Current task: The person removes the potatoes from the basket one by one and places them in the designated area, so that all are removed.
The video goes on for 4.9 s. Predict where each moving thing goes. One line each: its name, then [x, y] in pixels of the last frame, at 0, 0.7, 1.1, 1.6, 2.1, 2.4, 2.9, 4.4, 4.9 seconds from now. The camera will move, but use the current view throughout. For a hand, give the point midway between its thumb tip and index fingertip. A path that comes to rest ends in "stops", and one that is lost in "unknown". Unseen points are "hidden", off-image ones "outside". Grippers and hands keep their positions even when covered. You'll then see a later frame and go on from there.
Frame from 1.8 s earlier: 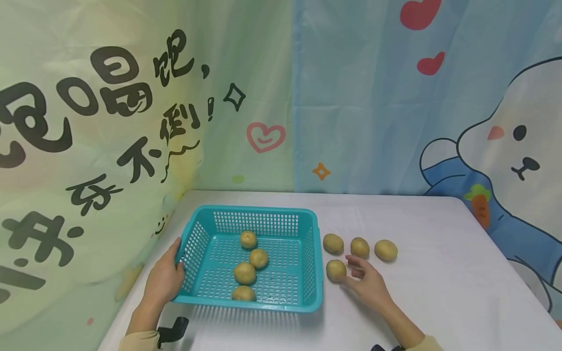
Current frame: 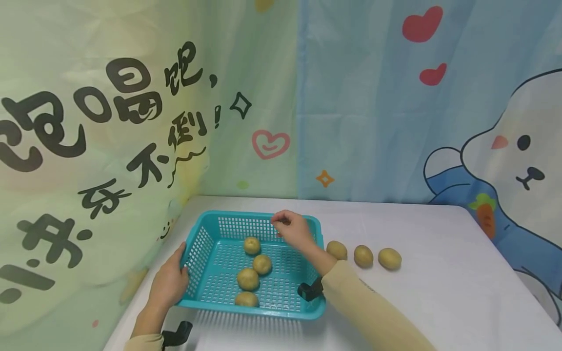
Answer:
potato: [262, 264] [262, 264] [262, 264] [262, 264] [263, 264] [265, 266] [264, 257] [304, 246] [331, 253]
right hand: [280, 221] [267, 239] [266, 252] [267, 260] [268, 264] [270, 265] [268, 256] [306, 242] [333, 248]

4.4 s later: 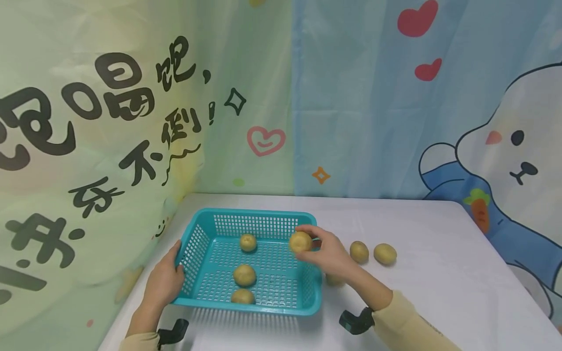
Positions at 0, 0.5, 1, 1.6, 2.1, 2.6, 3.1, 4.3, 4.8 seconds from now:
potato: [300, 243] [327, 250] [350, 269] [362, 280] stops
right hand: [302, 239] [328, 245] [350, 263] [363, 274] [363, 276] [364, 275] [366, 275] [367, 257] [325, 251]

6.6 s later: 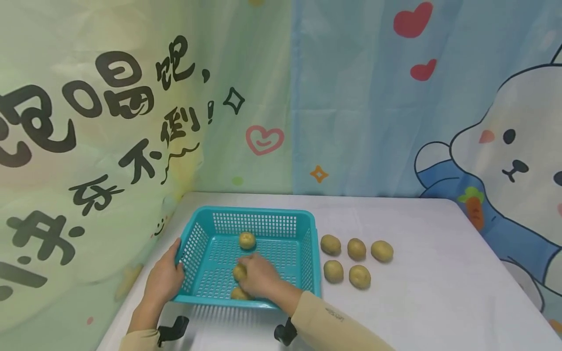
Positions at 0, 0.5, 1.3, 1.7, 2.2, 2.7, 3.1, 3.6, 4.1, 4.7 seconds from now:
potato: [241, 273] [242, 274] [245, 276] [250, 274] [249, 264] [260, 255] [271, 254] [289, 258] [322, 254] [359, 269]
right hand: [247, 268] [246, 270] [251, 273] [254, 273] [252, 263] [262, 254] [272, 253] [292, 253] [322, 251] [359, 263]

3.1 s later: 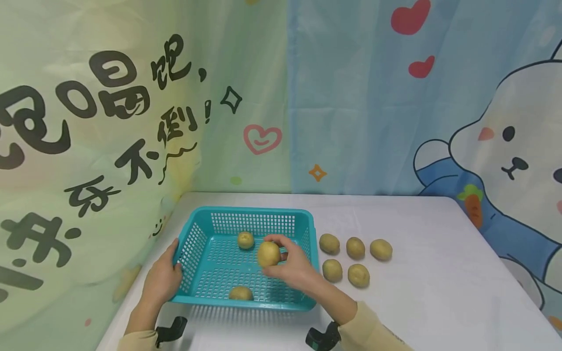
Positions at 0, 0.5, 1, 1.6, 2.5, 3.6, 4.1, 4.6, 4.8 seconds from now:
potato: [269, 254] [287, 257] [320, 254] [358, 268] [386, 277] stops
right hand: [270, 253] [290, 253] [320, 250] [358, 263] [386, 271] [385, 272] [389, 271] [383, 257] [357, 253]

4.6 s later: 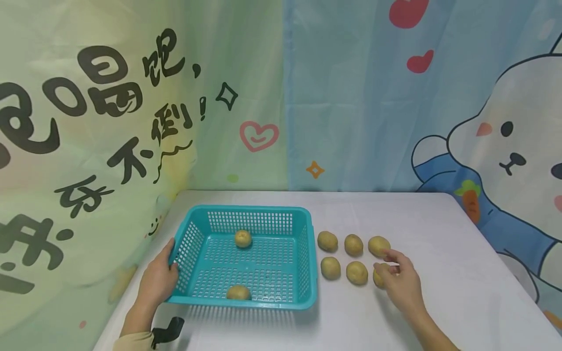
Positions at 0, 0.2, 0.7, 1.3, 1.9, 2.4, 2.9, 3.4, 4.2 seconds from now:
oblong potato: [238, 293] [238, 293] [238, 293] [238, 293] [236, 293] [236, 294] [242, 283] [250, 276] [280, 265]
right hand: [382, 255] [355, 251] [292, 259] [249, 275] [241, 286] [242, 292] [243, 285] [251, 275] [276, 263]

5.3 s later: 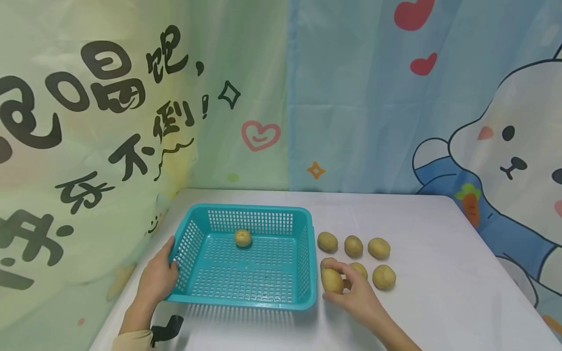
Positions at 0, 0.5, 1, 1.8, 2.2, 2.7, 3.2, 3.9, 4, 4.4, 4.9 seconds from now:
oblong potato: [332, 282] [338, 301] [344, 301] stops
right hand: [328, 277] [334, 296] [341, 296] [360, 282] [347, 258] [310, 225] [280, 215] [256, 225] [252, 225] [249, 230] [245, 236]

